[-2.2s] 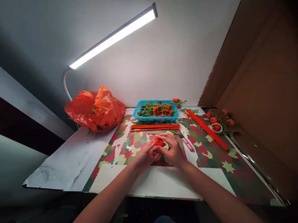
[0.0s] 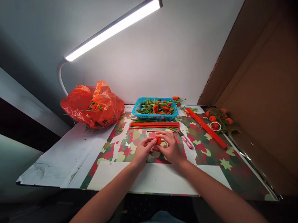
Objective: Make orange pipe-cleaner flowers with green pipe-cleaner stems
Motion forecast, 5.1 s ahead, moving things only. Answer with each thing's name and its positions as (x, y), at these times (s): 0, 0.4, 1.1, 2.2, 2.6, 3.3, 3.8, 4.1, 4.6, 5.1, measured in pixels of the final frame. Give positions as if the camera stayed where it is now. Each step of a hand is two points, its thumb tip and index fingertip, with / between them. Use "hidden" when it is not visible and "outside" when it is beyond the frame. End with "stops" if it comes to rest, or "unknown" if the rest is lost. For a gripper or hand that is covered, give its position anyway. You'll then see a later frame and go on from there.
right hand: (155, 144)/(155, 137) (160, 141)/(157, 139) (160, 141)/(159, 138) (161, 141)/(160, 139) (160, 141)/(161, 139) (162, 141)/(160, 141) (162, 141)/(160, 141) (161, 142)/(158, 142) (158, 143)/(156, 137) (159, 143)/(156, 137)

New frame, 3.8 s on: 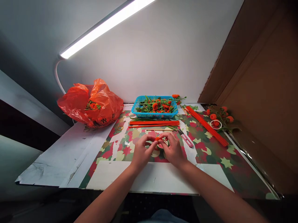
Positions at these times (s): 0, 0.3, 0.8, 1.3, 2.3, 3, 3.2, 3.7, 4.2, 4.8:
orange pipe-cleaner flower with green stem: (157, 140) (158, 141) (157, 139) (157, 139) (157, 139) (159, 138) (158, 140) (157, 139) (157, 140) (93, 109)
left hand: (157, 141)/(156, 139) (158, 140)/(159, 138) (155, 139)/(157, 139) (155, 139)/(156, 139) (156, 138)/(157, 134) (156, 140)/(156, 140) (163, 147)/(161, 152) (159, 144)/(159, 150) (155, 141)/(155, 147) (90, 110)/(90, 112)
right hand: (162, 139)/(159, 140) (161, 141)/(157, 141) (157, 142)/(156, 136) (158, 141)/(155, 135) (158, 141)/(155, 137) (160, 137)/(156, 139) (160, 137)/(155, 140) (161, 136)/(158, 135) (161, 137)/(158, 137) (159, 140)/(157, 141)

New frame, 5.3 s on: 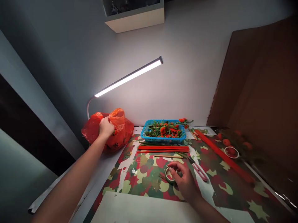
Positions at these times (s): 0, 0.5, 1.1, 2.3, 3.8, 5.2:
bundle of orange pipe cleaners: (163, 149) (163, 149) (164, 152) (161, 150) (155, 150) (155, 150)
single orange pipe cleaner: hidden hidden hidden hidden (159, 126) (159, 174)
single orange pipe cleaner: hidden hidden hidden hidden (163, 131) (163, 176)
left hand: (111, 123)/(111, 120) (149, 146)/(152, 147) (148, 150)/(152, 152) (144, 144)/(145, 140) (151, 147)/(149, 151) (158, 181)/(154, 185)
right hand: (170, 167)/(168, 169) (170, 168)/(167, 169) (169, 169)/(166, 171) (169, 170)/(166, 171) (169, 165)/(168, 160) (180, 154)/(182, 154)

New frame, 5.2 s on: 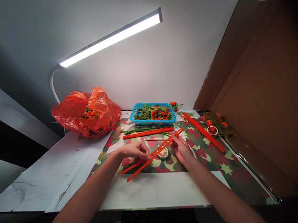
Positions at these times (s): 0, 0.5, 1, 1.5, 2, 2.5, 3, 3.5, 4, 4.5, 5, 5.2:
single orange pipe cleaner: (152, 154) (161, 177) (124, 159) (109, 140) (127, 159) (127, 157) (132, 150) (133, 147) (133, 146) (132, 151) stops
single orange pipe cleaner: (155, 155) (164, 176) (180, 125) (178, 137) (186, 149) (186, 150) (187, 151) (189, 152) (190, 153) (189, 145) (189, 147) (190, 149)
left hand: (151, 160)/(147, 164) (160, 145)/(159, 150) (117, 115)/(122, 116) (142, 135)/(140, 134) (159, 144)/(159, 144) (160, 144)/(159, 147) (161, 149)/(161, 151) (161, 151)/(162, 153) (160, 150)/(159, 154) (161, 147)/(158, 153) (159, 147)/(159, 149) (157, 145)/(158, 147)
right hand: (172, 134)/(172, 135) (156, 151)/(155, 155) (200, 122)/(194, 121) (176, 140)/(169, 134) (164, 146)/(160, 149) (164, 147)/(164, 152) (164, 147)/(166, 155) (164, 148)/(165, 154) (162, 151)/(165, 154) (164, 147)/(164, 151) stops

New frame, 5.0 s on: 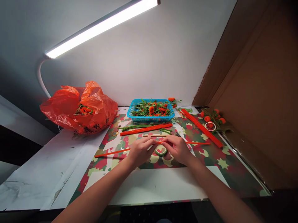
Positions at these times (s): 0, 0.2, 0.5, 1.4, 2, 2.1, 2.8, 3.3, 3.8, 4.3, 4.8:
single orange pipe cleaner: (128, 149) (127, 148) (124, 157) (125, 159) (123, 160) (123, 160) (124, 160) (126, 155) stops
single orange pipe cleaner: (187, 143) (188, 145) (189, 147) stops
left hand: (157, 144)/(157, 146) (155, 142)/(156, 143) (154, 137)/(155, 137) (159, 142)/(160, 140) (157, 139)/(156, 140) (158, 140)/(157, 141) (162, 145)/(160, 149) (158, 145)/(157, 149) (159, 146)/(158, 149) (157, 141)/(156, 143) (156, 142)/(157, 145)

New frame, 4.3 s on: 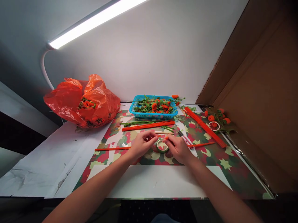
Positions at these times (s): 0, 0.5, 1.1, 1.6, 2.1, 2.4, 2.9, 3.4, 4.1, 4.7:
single orange pipe cleaner: (128, 148) (129, 150) (127, 151) (127, 152) (127, 152) (127, 152) (128, 150) (133, 139) (131, 139) (126, 140)
single orange pipe cleaner: (190, 146) (189, 146) (188, 146) (188, 146) (188, 146) (188, 146) (190, 147) (189, 148) (186, 140) (188, 147)
left hand: (159, 138)/(157, 140) (158, 139)/(159, 142) (161, 141)/(161, 146) (161, 140)/(161, 144) (163, 141)/(160, 141) (163, 142)/(161, 143) (162, 142)/(161, 144) (160, 145)/(160, 147) stops
right hand: (164, 139)/(165, 145) (164, 143)/(160, 147) (164, 144)/(163, 143) (163, 142)/(163, 142) (162, 140)/(163, 143) (161, 141)/(163, 142) (164, 139)/(164, 147) (162, 145)/(164, 149) (162, 143)/(161, 145) (162, 142)/(163, 147)

